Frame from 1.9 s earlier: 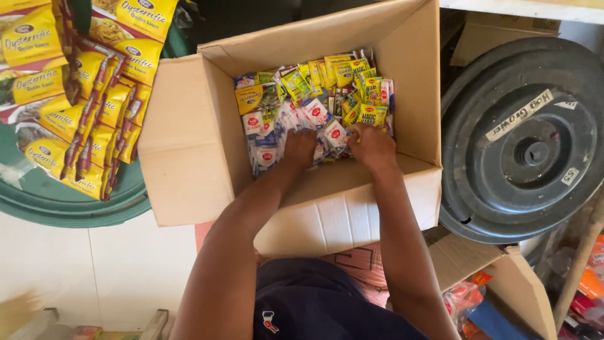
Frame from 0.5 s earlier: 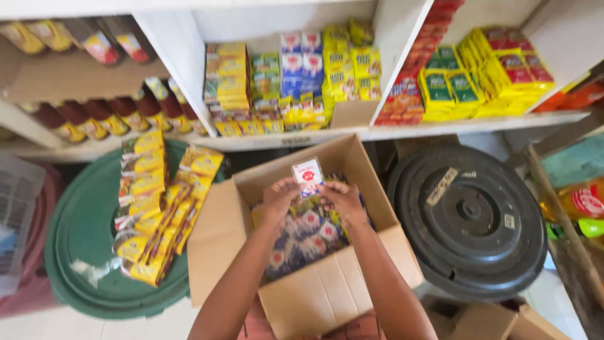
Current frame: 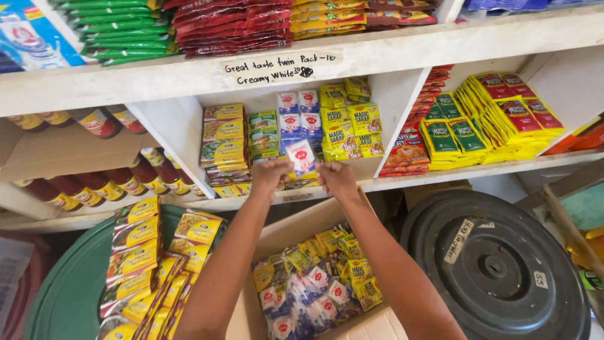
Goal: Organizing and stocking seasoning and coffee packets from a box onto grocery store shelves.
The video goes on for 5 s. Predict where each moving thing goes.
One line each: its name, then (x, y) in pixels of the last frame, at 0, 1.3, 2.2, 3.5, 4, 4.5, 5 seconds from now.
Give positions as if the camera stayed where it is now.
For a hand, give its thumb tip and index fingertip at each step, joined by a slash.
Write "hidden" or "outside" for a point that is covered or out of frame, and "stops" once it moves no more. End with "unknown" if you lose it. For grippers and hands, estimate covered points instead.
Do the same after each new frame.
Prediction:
white and blue Ajinomoto packet: (301, 158) (286, 104) hidden hidden hidden hidden hidden
white and blue Ajinomoto sachets: hidden hidden hidden (270, 290) (283, 273) (315, 266) (333, 241)
left hand: (291, 165)/(290, 163) (293, 115)/(289, 114) (294, 281)/(292, 279) (268, 279)/(266, 275) (282, 260)/(285, 253) (311, 277)/(291, 251) (298, 286)/(303, 282)
right hand: (316, 166)/(317, 172) (323, 130)/(329, 131) (321, 287)/(326, 284) (321, 264)/(324, 261) (322, 264)/(326, 262) (323, 253)/(319, 254) (334, 246)/(334, 239)

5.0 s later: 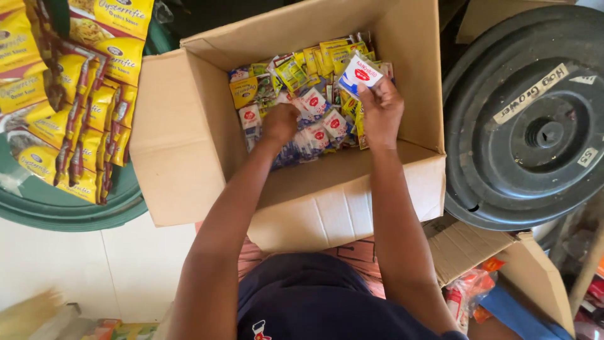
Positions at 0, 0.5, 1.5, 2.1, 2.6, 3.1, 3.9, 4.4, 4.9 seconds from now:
white and blue Ajinomoto sachets: (360, 76) (351, 74) (351, 76) (314, 139) (323, 120) (315, 29) outside outside outside
left hand: (292, 118)/(298, 113) (304, 141)/(306, 135) (303, 155)/(301, 154) (302, 145)/(306, 150) (318, 138)/(320, 114) (307, 36)/(314, 31) outside outside outside
right hand: (359, 85)/(361, 74) (352, 81)/(353, 76) (352, 83)/(354, 76) (320, 120)/(321, 136) (324, 122)/(329, 119) (338, 57)/(333, 60) outside outside outside

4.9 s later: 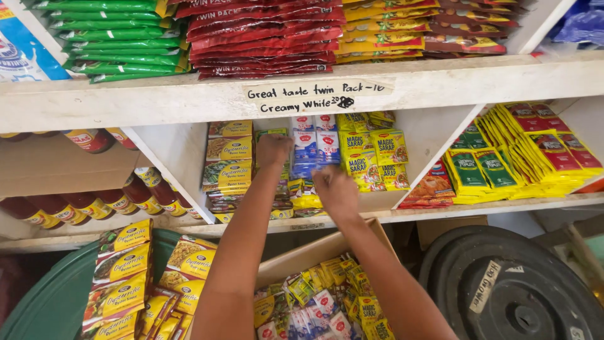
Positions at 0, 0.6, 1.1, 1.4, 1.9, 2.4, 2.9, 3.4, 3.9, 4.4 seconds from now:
white and blue Ajinomoto sachet strip: hidden hidden hidden hidden hidden hidden (336, 323) outside outside outside
left hand: (293, 139)/(288, 142) (303, 245)/(304, 248) (323, 315)/(321, 318) (345, 323)/(335, 329) (354, 308)/(337, 315) (346, 293)/(342, 294) (323, 306)/(321, 302) outside/(291, 339) (305, 333)/(311, 317) (295, 302)/(297, 293)
right hand: (314, 171)/(321, 178) (361, 312)/(368, 296) (370, 323)/(365, 321) (371, 323)/(364, 321) (366, 318)/(367, 319) (365, 320)/(365, 318) (351, 314)/(349, 311) outside outside outside

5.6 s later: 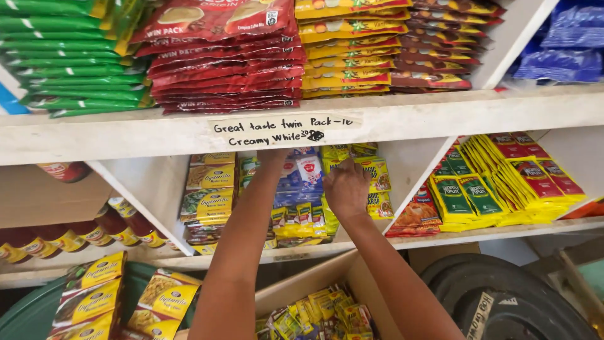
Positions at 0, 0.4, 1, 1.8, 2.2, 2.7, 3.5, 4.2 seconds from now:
left hand: (292, 125)/(276, 115) (296, 133)/(279, 119) (288, 138)/(276, 131) outside outside outside outside outside
right hand: (327, 179)/(331, 182) (321, 182)/(328, 185) (329, 195)/(339, 192) outside outside outside outside outside

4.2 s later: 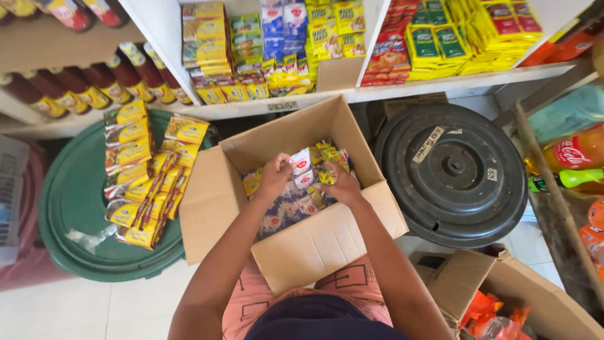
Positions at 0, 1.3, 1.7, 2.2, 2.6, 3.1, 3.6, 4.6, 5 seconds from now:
white and blue Ajinomoto sachet strip: (302, 169) (278, 168) (274, 132) (267, 6) outside (274, 3) outside stops
left hand: (295, 165)/(292, 164) (275, 171)/(271, 165) (258, 128)/(255, 125) (253, 2)/outside outside outside outside (293, 177)/(285, 170) (291, 180)/(283, 168)
right hand: (317, 185)/(325, 165) (304, 169)/(308, 166) (301, 150)/(306, 154) (289, 31)/(291, 34) (285, 5)/(293, 12) (284, 9)/(296, 17) (302, 53)/(311, 57) (321, 156)/(325, 157) (321, 155)/(324, 157)

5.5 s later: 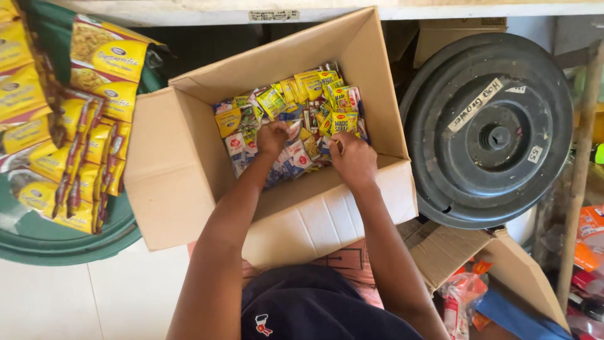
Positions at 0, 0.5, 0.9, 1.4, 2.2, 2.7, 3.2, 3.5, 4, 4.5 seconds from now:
white and blue Ajinomoto sachet strip: (292, 130) (300, 147) (286, 174) outside (275, 202) outside outside outside outside outside
left hand: (286, 133)/(287, 130) (294, 150)/(293, 147) (252, 156)/(251, 150) (224, 180)/(218, 171) (222, 62)/(223, 55) outside outside outside outside (242, 6)/(236, 9)
right hand: (330, 142)/(334, 138) (311, 160)/(309, 131) (310, 164)/(307, 155) (341, 266)/(333, 249) (333, 151)/(331, 146) outside outside outside outside (319, 73)/(325, 65)

